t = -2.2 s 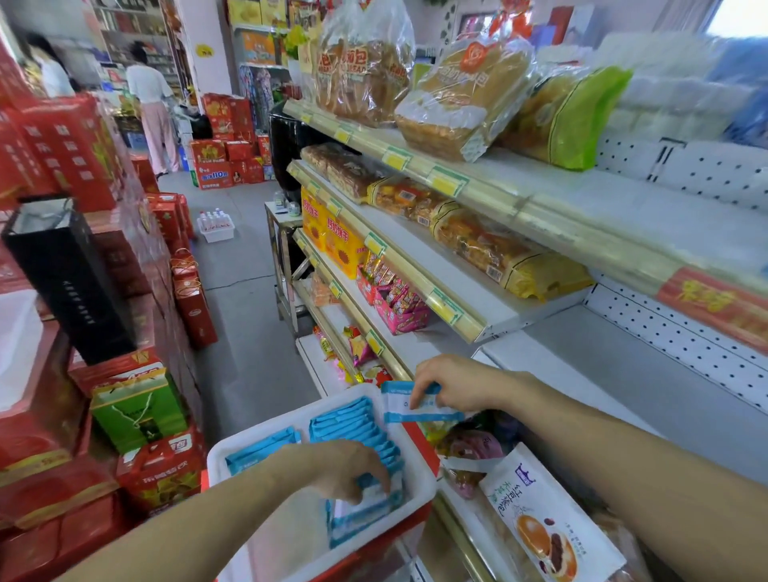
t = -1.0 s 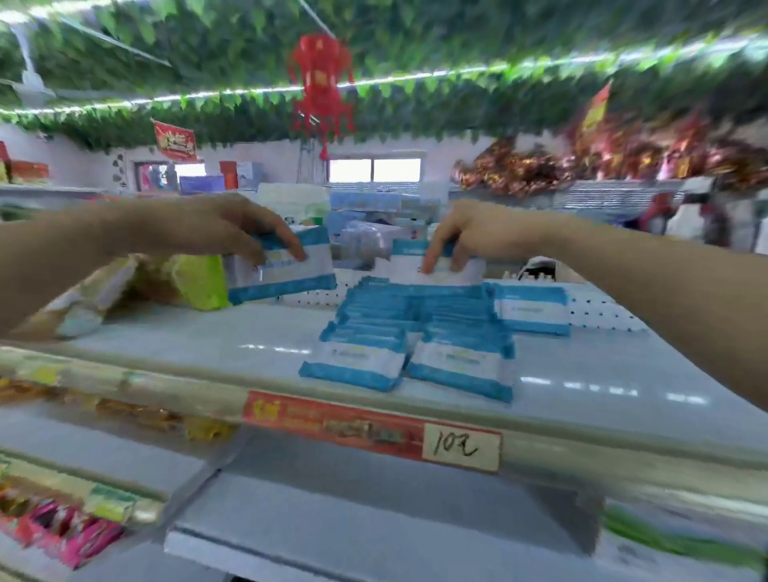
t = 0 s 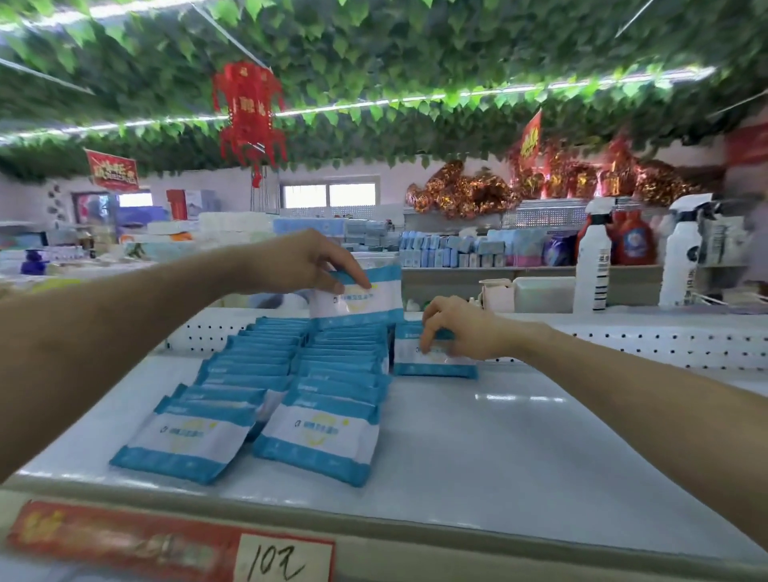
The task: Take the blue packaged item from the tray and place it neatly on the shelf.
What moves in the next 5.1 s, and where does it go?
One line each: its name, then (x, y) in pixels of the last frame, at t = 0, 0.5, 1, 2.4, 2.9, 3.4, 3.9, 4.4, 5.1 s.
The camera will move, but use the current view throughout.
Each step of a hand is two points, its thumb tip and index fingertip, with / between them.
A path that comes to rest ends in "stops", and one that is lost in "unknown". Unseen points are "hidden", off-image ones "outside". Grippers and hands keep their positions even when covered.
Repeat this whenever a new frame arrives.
blue and white wipes packet: (356, 299) (443, 345) (439, 354) hidden hidden hidden hidden hidden hidden
left hand: (343, 284)/(368, 283) (425, 336)/(440, 337) (408, 341)/(422, 346) unknown
right hand: (444, 350)/(424, 355) (521, 354)/(513, 351) (523, 348)/(515, 345) outside outside outside outside outside outside

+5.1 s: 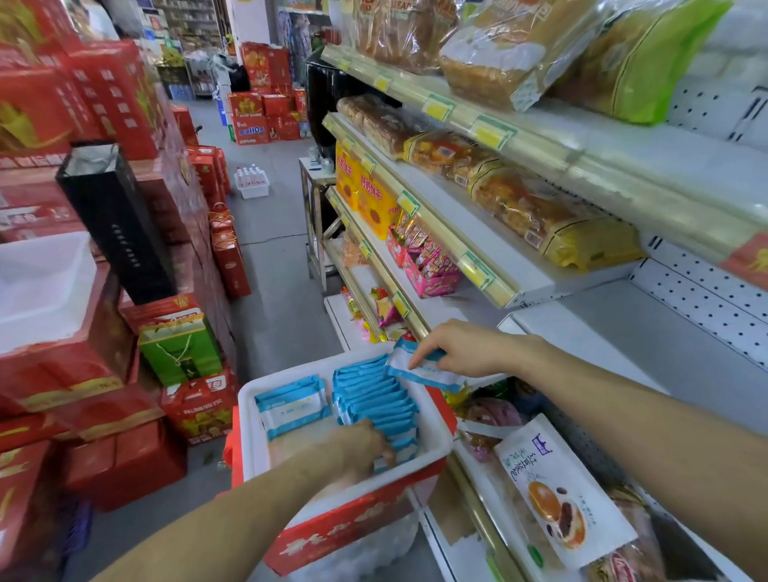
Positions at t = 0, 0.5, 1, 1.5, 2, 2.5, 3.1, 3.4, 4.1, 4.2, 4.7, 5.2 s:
blue and white wipes packet: (428, 366) (438, 321) (634, 133) outside hidden outside outside hidden hidden hidden hidden hidden
blue and white wipes packet: (384, 450) (360, 358) (478, 141) outside outside outside outside outside outside stops
left hand: (373, 457)/(397, 458) (341, 352)/(371, 356) (465, 127)/(515, 121) outside outside outside unknown
right hand: (442, 355)/(411, 362) (457, 311)/(420, 320) (648, 126)/(596, 125) outside unknown

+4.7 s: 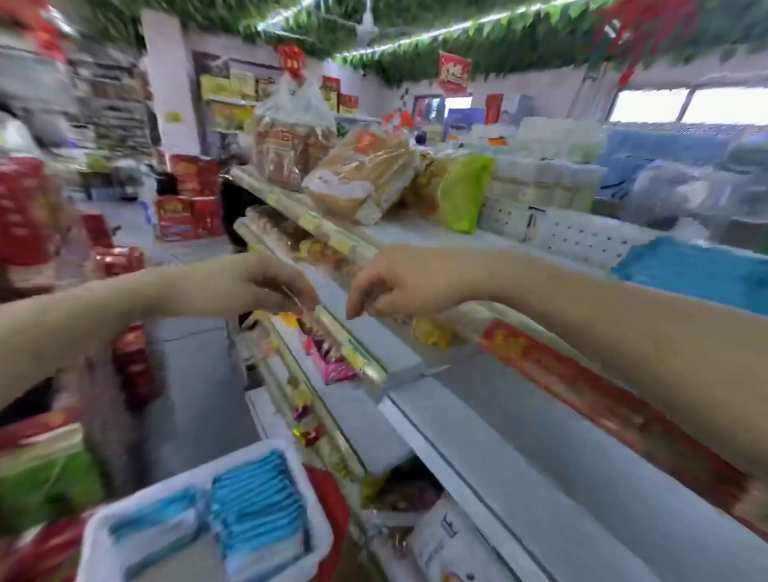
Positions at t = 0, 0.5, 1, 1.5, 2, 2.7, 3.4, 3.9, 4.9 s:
blue and white wipes packet: (266, 556) (266, 556) (254, 564) (255, 573) (280, 487) (348, 464) (348, 373) (595, 227) outside
blue and white wipes packet: hidden hidden hidden hidden (252, 555) (259, 574) (259, 370) (442, 202) outside
left hand: (294, 306)/(316, 305) (164, 520)/(188, 516) (143, 551)/(168, 550) (155, 556)/(180, 555) (186, 540)/(220, 540) (265, 563)/(285, 575) (260, 366)/(289, 374) (436, 211)/(466, 217) outside
right hand: (373, 304)/(352, 311) (283, 519)/(265, 538) (270, 536)/(247, 556) (264, 562)/outside (294, 474)/(262, 499) (356, 462)/(328, 470) (360, 370)/(328, 381) (618, 231)/(567, 233) outside

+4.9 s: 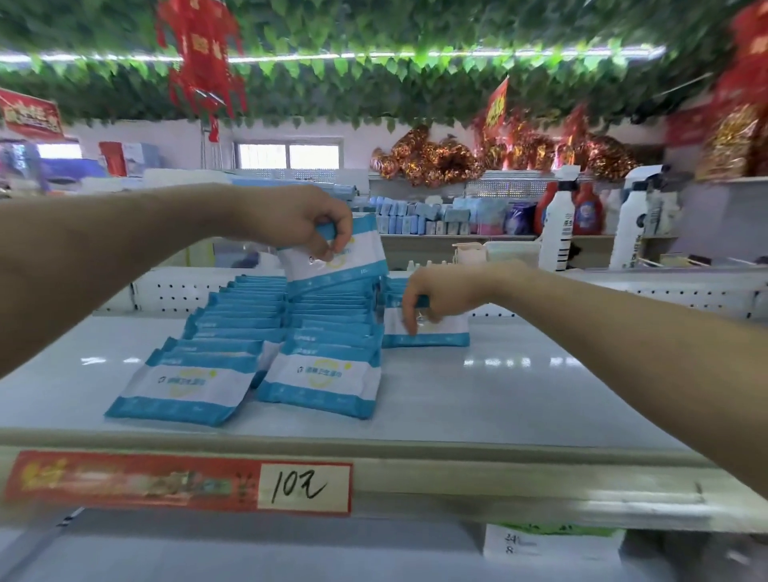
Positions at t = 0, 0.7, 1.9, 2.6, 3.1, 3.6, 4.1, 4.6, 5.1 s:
blue and white wipes packet: (332, 256) (403, 273) (422, 335) stops
left hand: (331, 260)/(337, 252) (404, 273)/(411, 271) (195, 294)/(217, 283) outside unknown
right hand: (435, 314)/(412, 333) (471, 313)/(456, 303) (293, 280)/(275, 279) outside outside outside outside outside outside

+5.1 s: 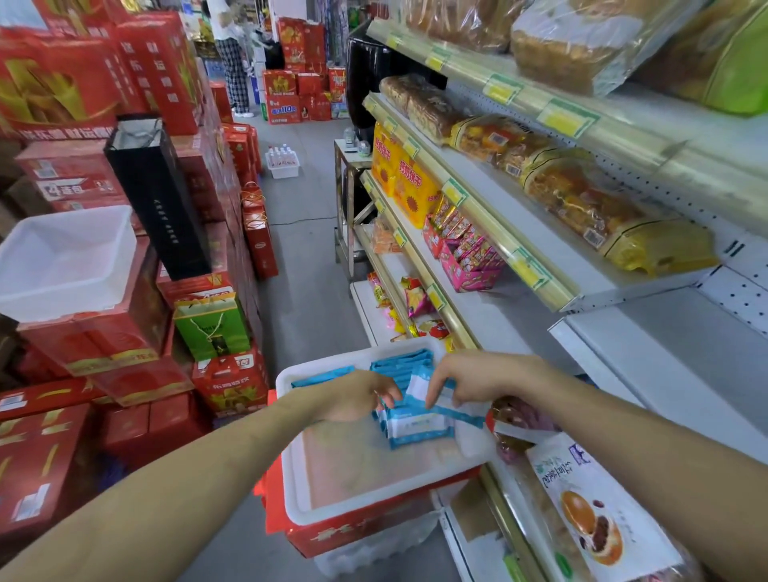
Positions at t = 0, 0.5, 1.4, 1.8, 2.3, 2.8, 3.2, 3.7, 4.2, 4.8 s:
blue and white wipes packet: (448, 395) (512, 380) (522, 401) (618, 267) outside hidden hidden hidden hidden hidden
blue and white wipes packet: (419, 425) (422, 424) (427, 434) (489, 229) outside hidden hidden hidden hidden hidden
left hand: (363, 398)/(394, 401) (410, 412)/(428, 417) (416, 430)/(441, 435) (461, 229)/(498, 238) outside unknown
right hand: (457, 401)/(424, 403) (512, 387)/(482, 380) (526, 402)/(493, 398) (626, 272)/(577, 280) outside unknown

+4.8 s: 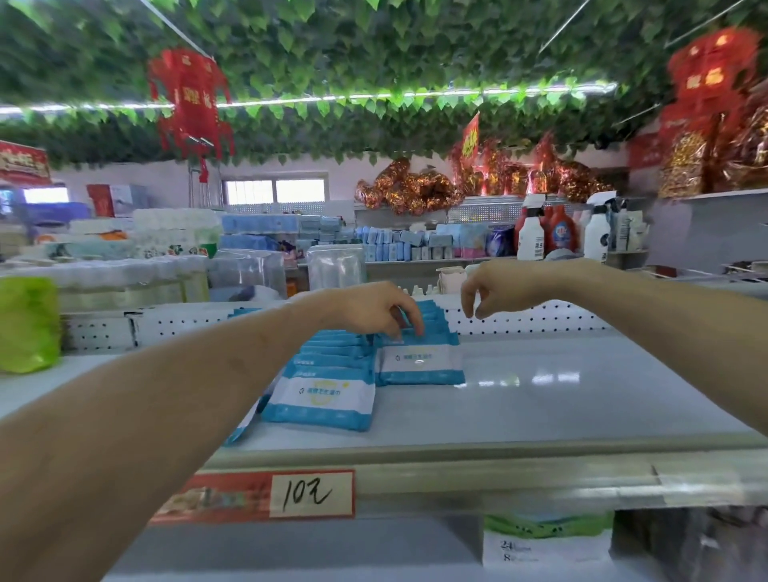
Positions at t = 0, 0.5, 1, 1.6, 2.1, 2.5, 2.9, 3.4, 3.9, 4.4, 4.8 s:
blue and white wipes packet: (420, 359) (401, 373) stops
blue and white wipes packet: outside outside outside outside outside outside outside outside outside outside (212, 338)
blue and white wipes packet: hidden hidden hidden hidden hidden hidden outside outside outside outside (1, 366)
left hand: (397, 332)/(418, 333) (174, 327)/(206, 327) outside unknown
right hand: (474, 314)/(466, 318) (252, 335)/(244, 340) outside outside outside outside outside outside outside outside (235, 328)/(182, 357)

